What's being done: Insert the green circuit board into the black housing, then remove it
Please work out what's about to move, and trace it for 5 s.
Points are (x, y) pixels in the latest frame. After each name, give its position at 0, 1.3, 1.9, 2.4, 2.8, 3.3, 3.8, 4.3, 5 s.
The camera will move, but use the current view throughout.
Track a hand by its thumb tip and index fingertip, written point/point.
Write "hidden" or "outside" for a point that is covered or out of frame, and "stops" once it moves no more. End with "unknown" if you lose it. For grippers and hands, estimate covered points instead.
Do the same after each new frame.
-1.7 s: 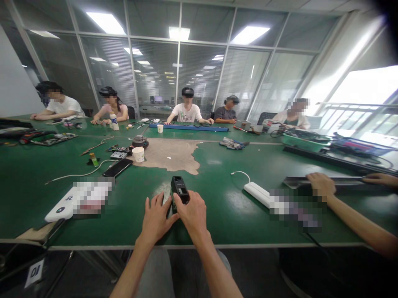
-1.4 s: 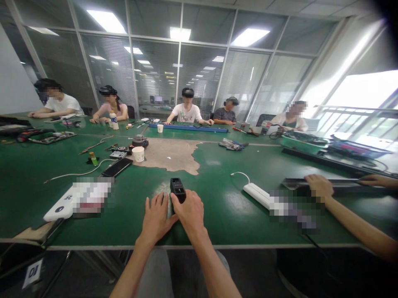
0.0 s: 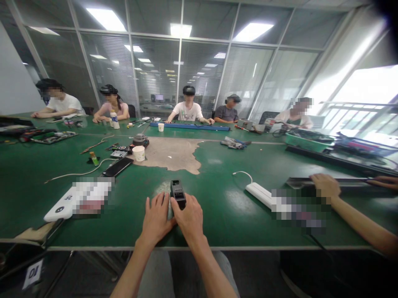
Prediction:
black plastic housing: (178, 194) (197, 194) (186, 188) (177, 192) (177, 197) (178, 197) (185, 183) (199, 192) (199, 196)
right hand: (175, 198)/(181, 197) (195, 201)/(208, 193) (185, 192)/(189, 191) (175, 196)/(181, 196) (175, 203)/(181, 201) (175, 203)/(181, 201) (183, 190)/(188, 189) (197, 197)/(202, 195) (198, 204)/(211, 195)

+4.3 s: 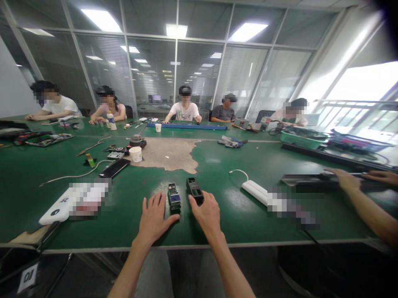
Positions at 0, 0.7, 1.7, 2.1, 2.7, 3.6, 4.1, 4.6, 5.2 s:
black plastic housing: (195, 190) (195, 195) (178, 188) (174, 189) (174, 195) (173, 191) (188, 182) (195, 193) (195, 193)
left hand: (177, 214)/(166, 194) (178, 214)/(167, 195) (175, 212)/(167, 195) (171, 212)/(166, 195) (167, 212)/(164, 193) (169, 213)/(167, 197) (177, 213)/(167, 196) stops
right hand: (193, 196)/(198, 194) (194, 202)/(207, 194) (177, 193)/(182, 192) (171, 194)/(178, 194) (171, 202)/(178, 201) (171, 197)/(177, 196) (186, 186)/(192, 185) (195, 198)/(200, 197) (193, 199)/(202, 194)

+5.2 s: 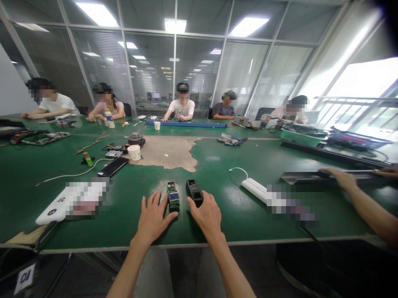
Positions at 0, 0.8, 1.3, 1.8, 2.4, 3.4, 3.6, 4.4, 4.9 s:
black plastic housing: (195, 192) (176, 187) (172, 189) (172, 194) (172, 193) (193, 190) (194, 191) stops
left hand: (176, 212)/(169, 195) (175, 213)/(169, 195) (170, 211)/(165, 194) (165, 212)/(163, 192) (166, 212)/(166, 195) (176, 213)/(166, 194) stops
right hand: (192, 198)/(201, 193) (176, 191)/(181, 189) (170, 194)/(177, 194) (170, 201)/(177, 200) (170, 198)/(176, 198) (193, 196)/(198, 194) (193, 197)/(199, 195) (193, 199)/(204, 192) (195, 197)/(199, 194)

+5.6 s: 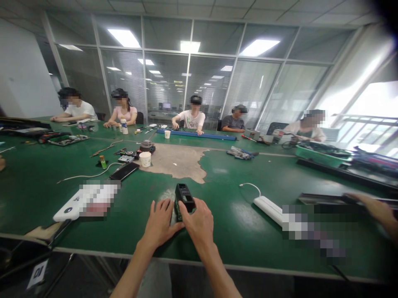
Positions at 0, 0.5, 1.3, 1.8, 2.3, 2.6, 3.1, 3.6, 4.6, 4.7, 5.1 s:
black plastic housing: (185, 198) (182, 201) (182, 205) (183, 205) (183, 205) (183, 206) (188, 196) (206, 199) (203, 205) stops
left hand: (182, 222)/(176, 202) (178, 221)/(172, 199) (172, 221)/(175, 200) (175, 220)/(177, 201) (176, 221)/(177, 203) (176, 222)/(176, 202) (183, 223)/(175, 202) stops
right hand: (185, 202)/(189, 201) (181, 208)/(185, 206) (178, 211)/(190, 201) (181, 213)/(187, 206) (181, 213)/(187, 212) (181, 212)/(187, 212) (186, 202)/(191, 201) (204, 204)/(209, 204) (201, 212)/(214, 202) (201, 212)/(212, 203) (202, 213)/(207, 206)

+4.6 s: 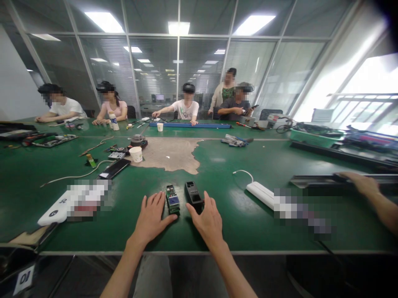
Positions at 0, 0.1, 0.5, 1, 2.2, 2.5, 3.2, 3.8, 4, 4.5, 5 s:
black plastic housing: (193, 196) (194, 197) (193, 197) (183, 192) (171, 197) (171, 198) (172, 197) (191, 185) (197, 191) (197, 196) (197, 197)
left hand: (175, 215)/(167, 194) (175, 215)/(167, 193) (176, 215)/(168, 196) (174, 216)/(169, 197) (166, 215)/(163, 192) (165, 214)/(162, 192) (166, 215)/(163, 192) (176, 218)/(166, 195) stops
right hand: (191, 204)/(205, 192) (192, 204)/(203, 194) (193, 204)/(198, 197) (183, 197)/(187, 192) (168, 203)/(175, 201) (169, 206)/(176, 204) (168, 203)/(175, 201) (189, 191)/(195, 189) (196, 197)/(201, 195) (196, 202)/(201, 201) (195, 203)/(205, 195)

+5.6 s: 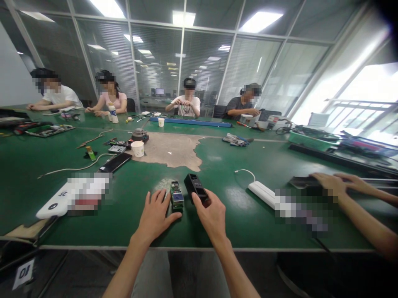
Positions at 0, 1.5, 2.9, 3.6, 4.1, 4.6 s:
black plastic housing: (197, 190) (178, 194) (183, 185) (201, 191) stops
left hand: (180, 213)/(173, 194) (170, 210)/(170, 192) (177, 213)/(172, 193) (181, 213)/(173, 194) stops
right hand: (197, 194)/(199, 191) (173, 204)/(186, 191) (181, 192)/(186, 190) (199, 197)/(204, 195) (196, 200)/(207, 193) (197, 199)/(203, 196)

